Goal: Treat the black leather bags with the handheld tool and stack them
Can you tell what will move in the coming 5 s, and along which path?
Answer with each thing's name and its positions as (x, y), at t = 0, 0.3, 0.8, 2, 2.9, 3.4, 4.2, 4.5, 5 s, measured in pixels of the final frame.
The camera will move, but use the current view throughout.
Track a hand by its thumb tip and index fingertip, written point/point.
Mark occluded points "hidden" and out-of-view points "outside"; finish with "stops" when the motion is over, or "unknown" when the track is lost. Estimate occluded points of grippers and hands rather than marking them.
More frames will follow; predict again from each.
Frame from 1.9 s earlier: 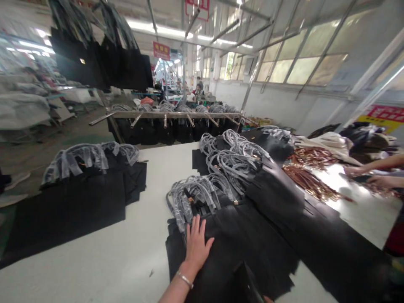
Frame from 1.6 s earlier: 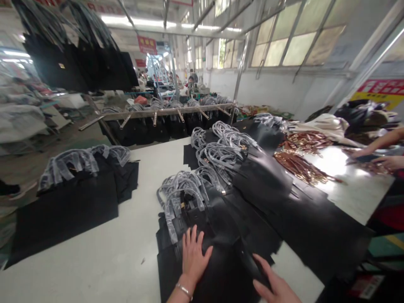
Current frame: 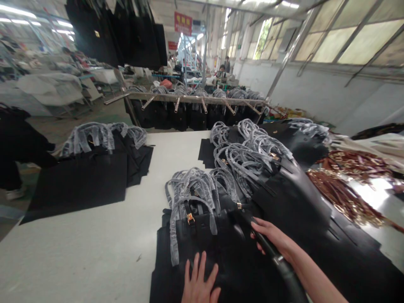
black handheld nozzle tool: (261, 239) (260, 234) (259, 232) outside outside outside outside outside outside
black leather bag panel with wrapped handle and gold clasp: (207, 263) (207, 263) (207, 263) (207, 263) (207, 263) (207, 263) outside outside outside
left hand: (212, 284)/(218, 265) (210, 280)/(217, 264) (228, 212)/(232, 209) outside outside outside outside outside outside
right hand: (249, 221)/(246, 217) (246, 216)/(243, 211) (252, 221)/(249, 214) outside outside outside outside/(269, 297) (258, 292)/(256, 268) outside/(242, 282)

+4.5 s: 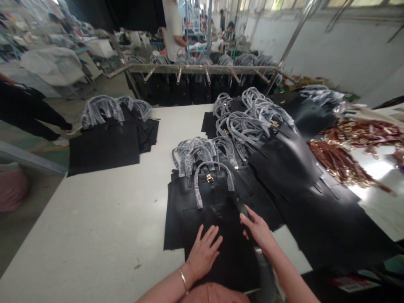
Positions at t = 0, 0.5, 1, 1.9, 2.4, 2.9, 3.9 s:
black handheld nozzle tool: (248, 223) (235, 226) (214, 228) (199, 228) (245, 229) (320, 284) (283, 267)
black leather bag panel with wrapped handle and gold clasp: (218, 239) (215, 238) (215, 238) (216, 220) (228, 232) (247, 251) (242, 259)
left hand: (217, 252)/(223, 238) (218, 253)/(222, 239) (218, 255)/(222, 241) (193, 221)/(194, 219) unknown
right hand: (242, 215)/(244, 206) (229, 225)/(232, 213) (210, 229)/(211, 218) (201, 241)/(196, 223) (243, 251)/(246, 225) (322, 285)/(318, 265) (278, 255)/(275, 243)

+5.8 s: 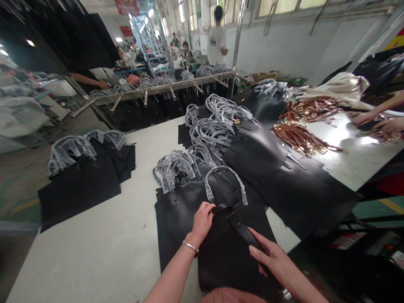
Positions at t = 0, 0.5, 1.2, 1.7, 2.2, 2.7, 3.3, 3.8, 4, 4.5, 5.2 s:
black handheld nozzle tool: (249, 240) (255, 248) (262, 252) (272, 251) (267, 260) (270, 259) (261, 243) (255, 240) (254, 240) (255, 240) (270, 263)
left hand: (211, 214)/(217, 208) (225, 230)/(227, 231) (233, 231)/(236, 231) (234, 231)/(237, 232) (237, 234)/(239, 235) (233, 232)/(236, 239) (249, 247)/(251, 252) (244, 247)/(248, 253) (246, 249)/(246, 255) (252, 252)/(252, 249) (248, 246)/(248, 245)
right hand: (250, 245)/(247, 228) (256, 254)/(251, 236) (261, 252)/(255, 236) (267, 248)/(262, 230) (263, 258)/(256, 238) (273, 269)/(264, 244) (255, 254)/(258, 248) (251, 251)/(253, 243) (250, 250)/(253, 243) (249, 248)/(251, 240) (268, 270)/(261, 246)

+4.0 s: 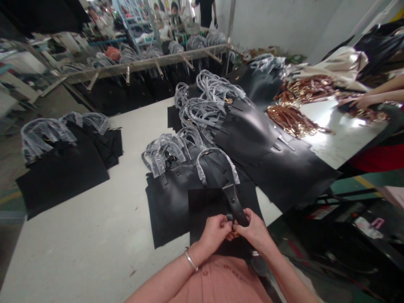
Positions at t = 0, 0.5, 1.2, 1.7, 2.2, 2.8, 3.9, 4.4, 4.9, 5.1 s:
black handheld nozzle tool: (240, 215) (241, 215) (252, 233) (247, 211) (242, 211) (242, 212) (232, 205) (234, 209) (236, 213) (246, 218)
black leather bag panel with wrapped handle and gold clasp: (223, 229) (224, 228) (224, 226) (225, 227) (224, 225) (224, 225) (218, 212) (215, 211) (213, 210) (221, 222)
left hand: (232, 222)/(232, 228) (237, 225)/(238, 222) (234, 220)/(234, 219) (230, 214)/(229, 220) (230, 221)/(233, 217) (230, 218)/(232, 219) (235, 223)/(229, 215) unknown
right hand: (236, 224)/(238, 217) (235, 221)/(237, 215) (249, 238)/(246, 219) (238, 220)/(242, 213) (235, 220)/(238, 215) (234, 220)/(237, 214) (228, 215)/(231, 207) unknown

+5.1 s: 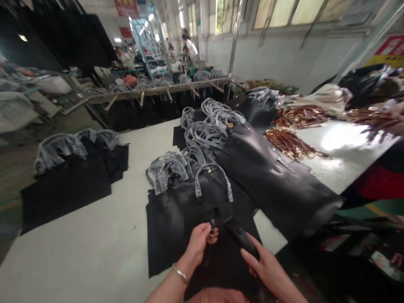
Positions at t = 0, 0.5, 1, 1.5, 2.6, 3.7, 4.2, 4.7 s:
black handheld nozzle tool: (247, 245) (241, 247) (242, 229) (225, 221) (208, 227) hidden hidden (234, 246)
black leather bag panel with wrapped handle and gold clasp: (221, 249) (220, 251) (218, 247) (217, 245) (218, 244) (197, 198) (156, 260) (99, 296)
left hand: (212, 223)/(213, 228) (216, 225)/(220, 228) (195, 201)/(202, 203) (204, 240)/(211, 229) (188, 234)/(184, 224) (188, 216)/(186, 215) (123, 242)/(125, 235) (68, 277)/(62, 276)
right hand: (241, 250)/(240, 234) (236, 248)/(234, 238) (235, 235)/(236, 224) (221, 223)/(223, 217) (202, 229)/(204, 219) unknown

